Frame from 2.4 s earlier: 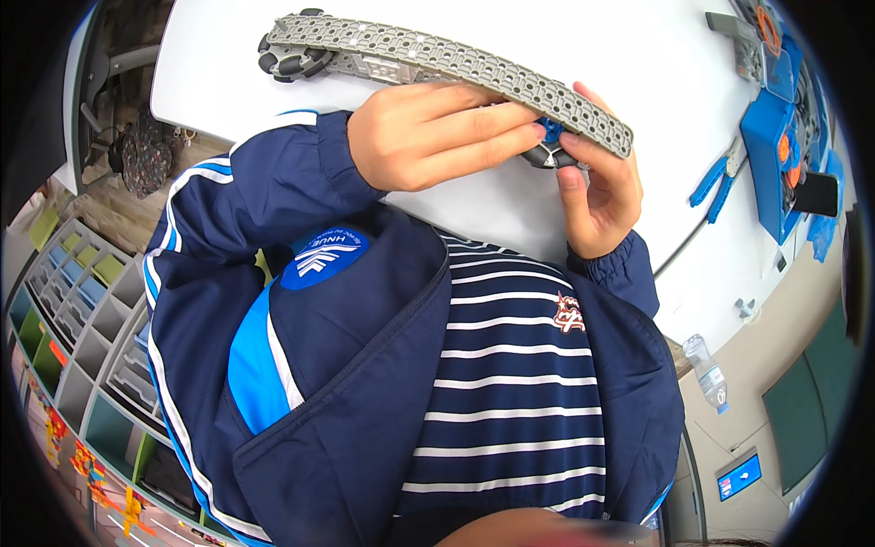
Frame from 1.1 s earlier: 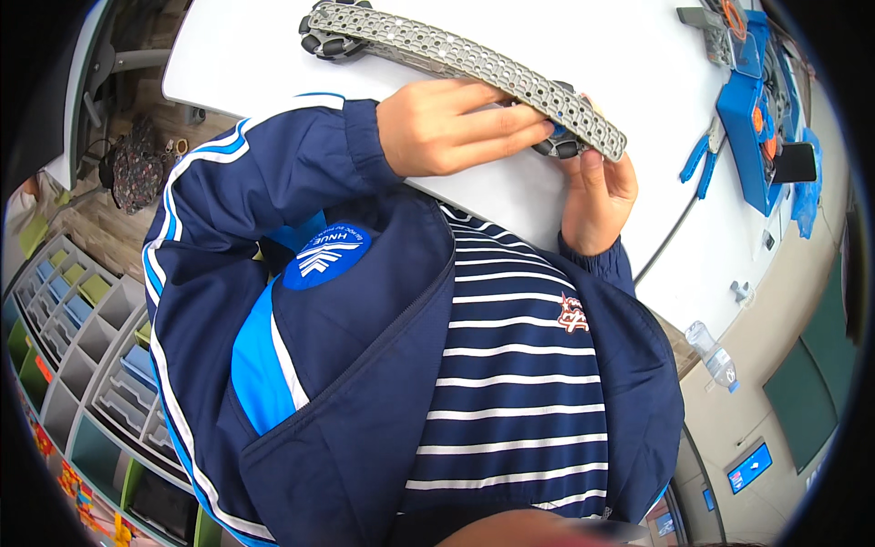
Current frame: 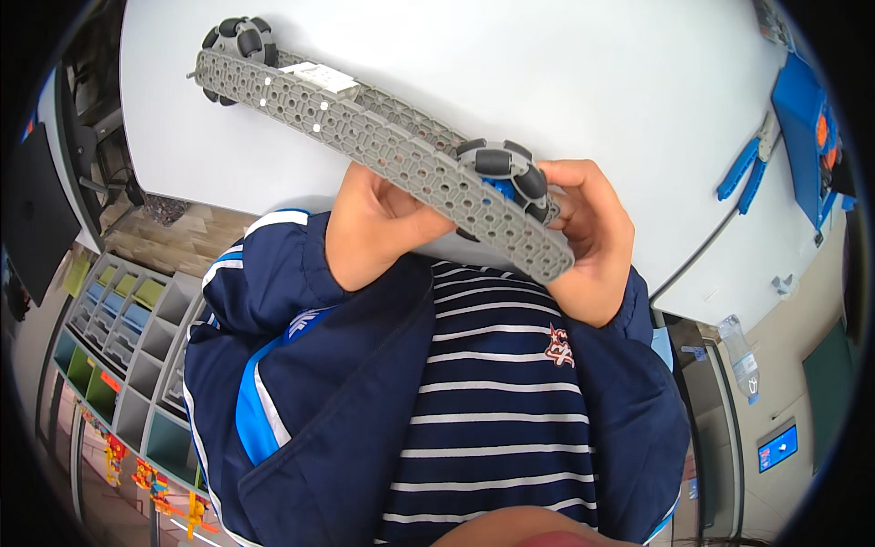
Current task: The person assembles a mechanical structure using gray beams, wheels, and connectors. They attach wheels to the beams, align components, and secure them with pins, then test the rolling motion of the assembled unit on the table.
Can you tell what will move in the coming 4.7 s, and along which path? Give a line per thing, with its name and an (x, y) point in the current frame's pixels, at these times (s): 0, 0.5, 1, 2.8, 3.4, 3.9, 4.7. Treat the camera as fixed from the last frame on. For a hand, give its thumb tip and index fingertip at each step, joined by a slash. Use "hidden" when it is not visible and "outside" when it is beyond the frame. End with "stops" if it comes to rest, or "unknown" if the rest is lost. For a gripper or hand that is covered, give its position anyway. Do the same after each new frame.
gray beam chassis with wheels: (376, 137) (369, 170) (375, 170) (397, 101) (409, 111) (408, 92) outside
left hand: (455, 218)/(450, 156) (464, 241)/(413, 195) (460, 235)/(417, 189) (504, 195)/(480, 152) (502, 193)/(475, 145) (500, 182)/(473, 141) (469, 37)/(519, 25)
right hand: (505, 233)/(521, 165) (489, 236)/(502, 163) (498, 240)/(505, 164) (538, 208)/(531, 135) (537, 209)/(528, 135) (533, 202)/(523, 134) (583, 125)/(571, 76)

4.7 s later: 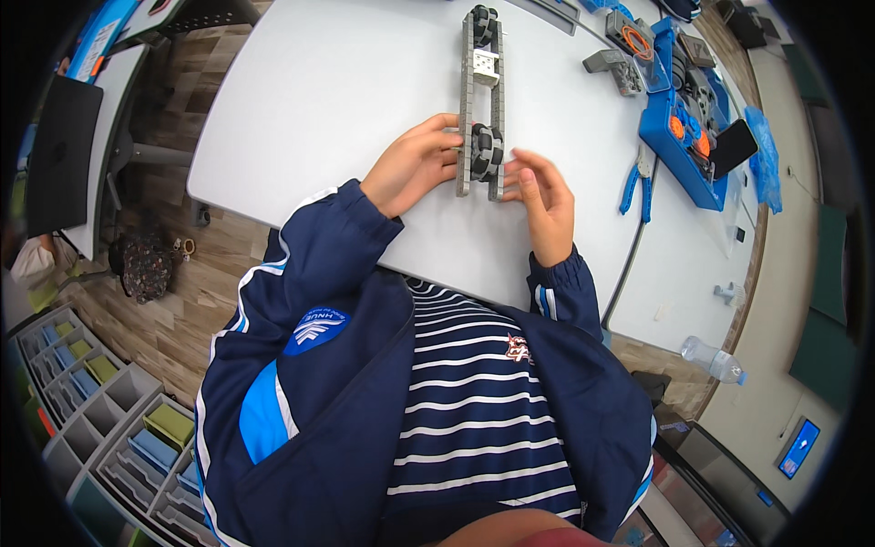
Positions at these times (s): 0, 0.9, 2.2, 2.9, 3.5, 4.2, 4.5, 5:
gray beam chassis with wheels: (483, 93) (475, 102) (478, 101) (468, 108) (480, 139) (474, 151) (468, 142) (465, 143)
left hand: (457, 126)/(479, 125) (468, 148)/(472, 142) (427, 165)/(426, 123) (430, 186)/(425, 140) (417, 178)/(427, 172) (387, 194)/(379, 195) (383, 190)/(373, 194) (379, 196)/(374, 195)
right hand: (516, 172)/(507, 152) (477, 198)/(496, 150) (540, 160)/(534, 143) (488, 156)/(487, 147) (492, 145)/(498, 160) (471, 163)/(478, 165) (467, 162)/(471, 170) (468, 161)/(464, 170)

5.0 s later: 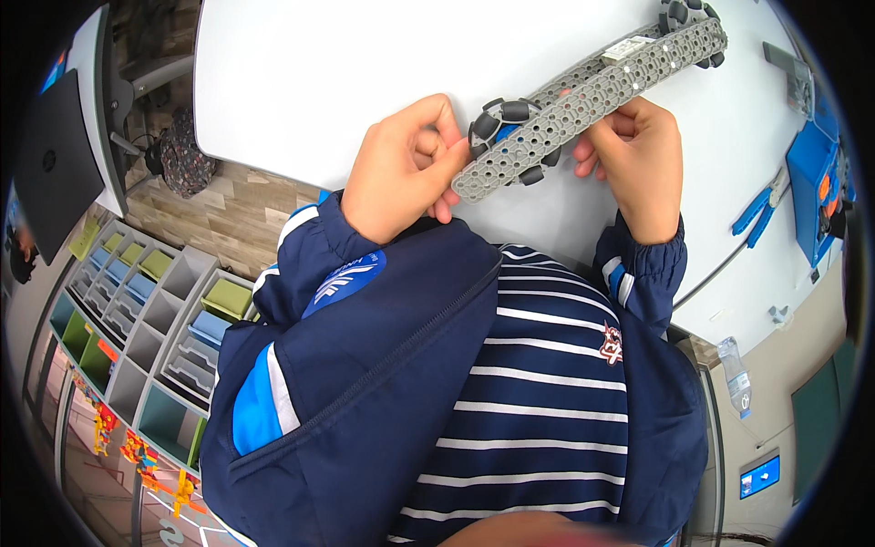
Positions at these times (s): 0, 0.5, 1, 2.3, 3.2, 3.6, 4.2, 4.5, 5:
gray beam chassis with wheels: (591, 96) (593, 71) (578, 43) (495, 171) (506, 218) (495, 199) (491, 204) (496, 200) (504, 192)
left hand: (457, 148)/(452, 150) (464, 132)/(466, 111) (462, 104)/(482, 43) (414, 194)/(354, 34) (420, 235)/(366, 90) (401, 230)/(306, 118) (389, 214)/(333, 76) (395, 207)/(336, 74) (408, 197)/(346, 77)
right hand: (587, 118)/(579, 124) (571, 102)/(573, 94) (575, 53)/(562, 8) (453, 219)/(486, 92) (466, 223)/(486, 201) (458, 216)/(473, 200) (439, 262)/(479, 194) (442, 242)/(492, 154) (468, 193)/(495, 128)

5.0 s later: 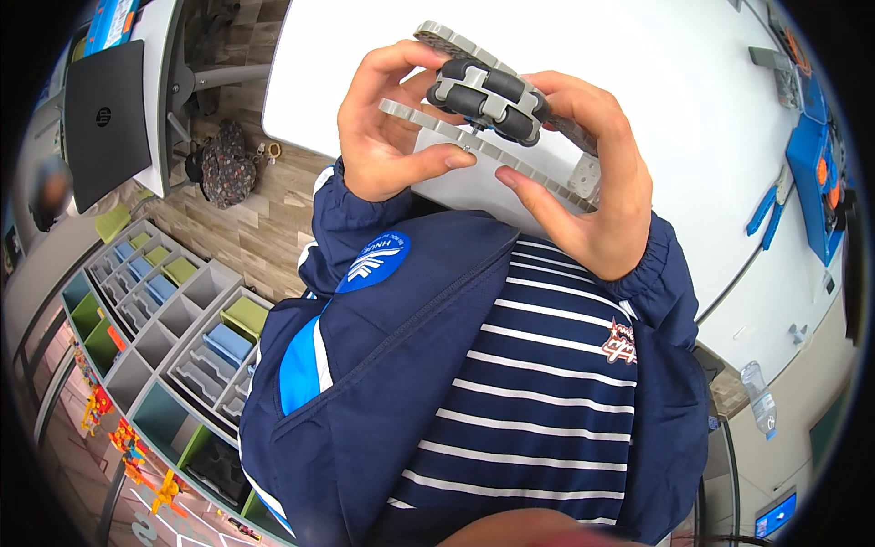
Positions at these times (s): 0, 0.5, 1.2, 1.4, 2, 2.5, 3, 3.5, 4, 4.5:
gray beam chassis with wheels: (550, 155) (552, 159) (567, 157) (566, 154) (582, 157) (614, 120) (600, 78) (607, 81) (612, 74) (614, 74)
left hand: (467, 166)/(434, 54) (468, 169)/(439, 56) (489, 184)/(489, 80) (490, 183)/(485, 73) (510, 171)/(502, 79) (519, 123)/(509, 49) (509, 85)/(492, 25) (524, 87)/(514, 30) (518, 76)/(495, 21) (497, 61)/(484, 24)
right hand: (517, 166)/(544, 91) (525, 168)/(549, 97) (579, 136)/(547, 93) (577, 140)/(553, 89) (526, 170)/(558, 107) (549, 137)/(576, 73) (694, 148)/(748, 126) (672, 147)/(716, 103) stops

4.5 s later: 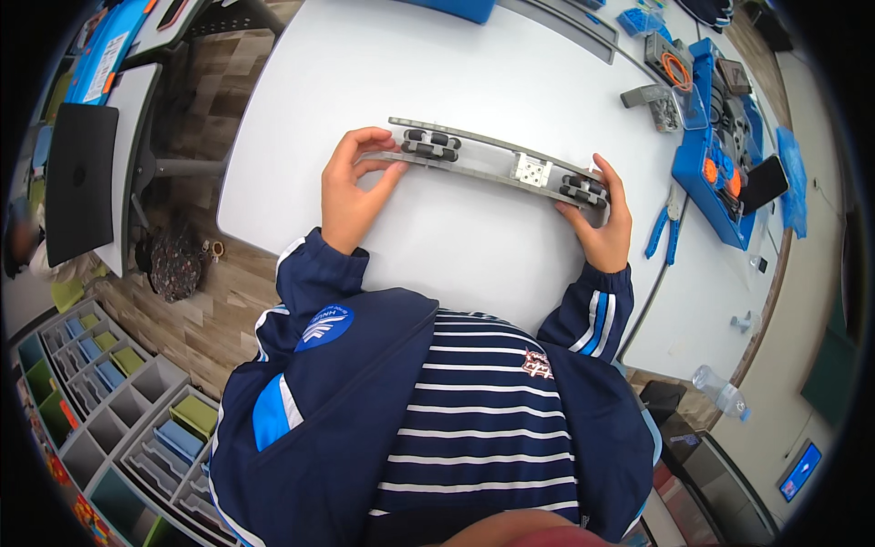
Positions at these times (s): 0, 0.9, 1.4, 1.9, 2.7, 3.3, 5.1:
gray beam chassis with wheels: (496, 159) (399, 139) (496, 158) (513, 157) (525, 168) (516, 176) (537, 142)
left hand: (401, 165)/(390, 135) (298, 145)/(295, 128) (382, 146)/(385, 128) (481, 79)/(489, 56) (503, 183)/(506, 154) (482, 226)/(486, 187) (477, 222)/(480, 206)
right hand: (561, 205)/(595, 157) (572, 215)/(598, 170) (589, 200)/(590, 177) (522, 253)/(523, 220) (539, 202)/(543, 171) (517, 225)/(526, 199) (518, 234)/(522, 221)

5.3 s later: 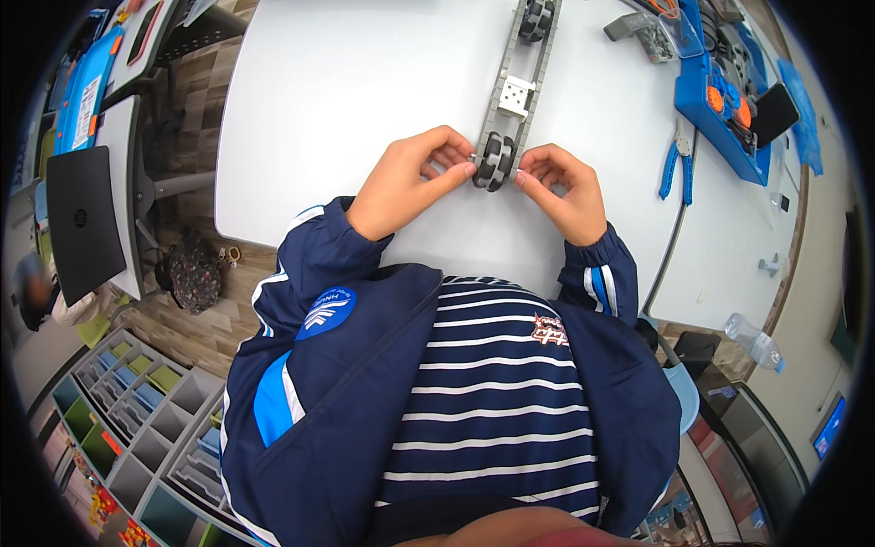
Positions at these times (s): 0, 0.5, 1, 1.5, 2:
gray beam chassis with wheels: (521, 78) (525, 56) (528, 64) (551, 94) (551, 97)
left hand: (469, 168)/(470, 153) (474, 151)/(473, 132) (496, 169)/(486, 117) (486, 168)/(482, 128) (486, 172)/(483, 133)
right hand: (518, 176)/(519, 163) (524, 162)/(525, 143) (520, 152)/(520, 134) (499, 163)/(504, 139) (502, 171)/(510, 140)

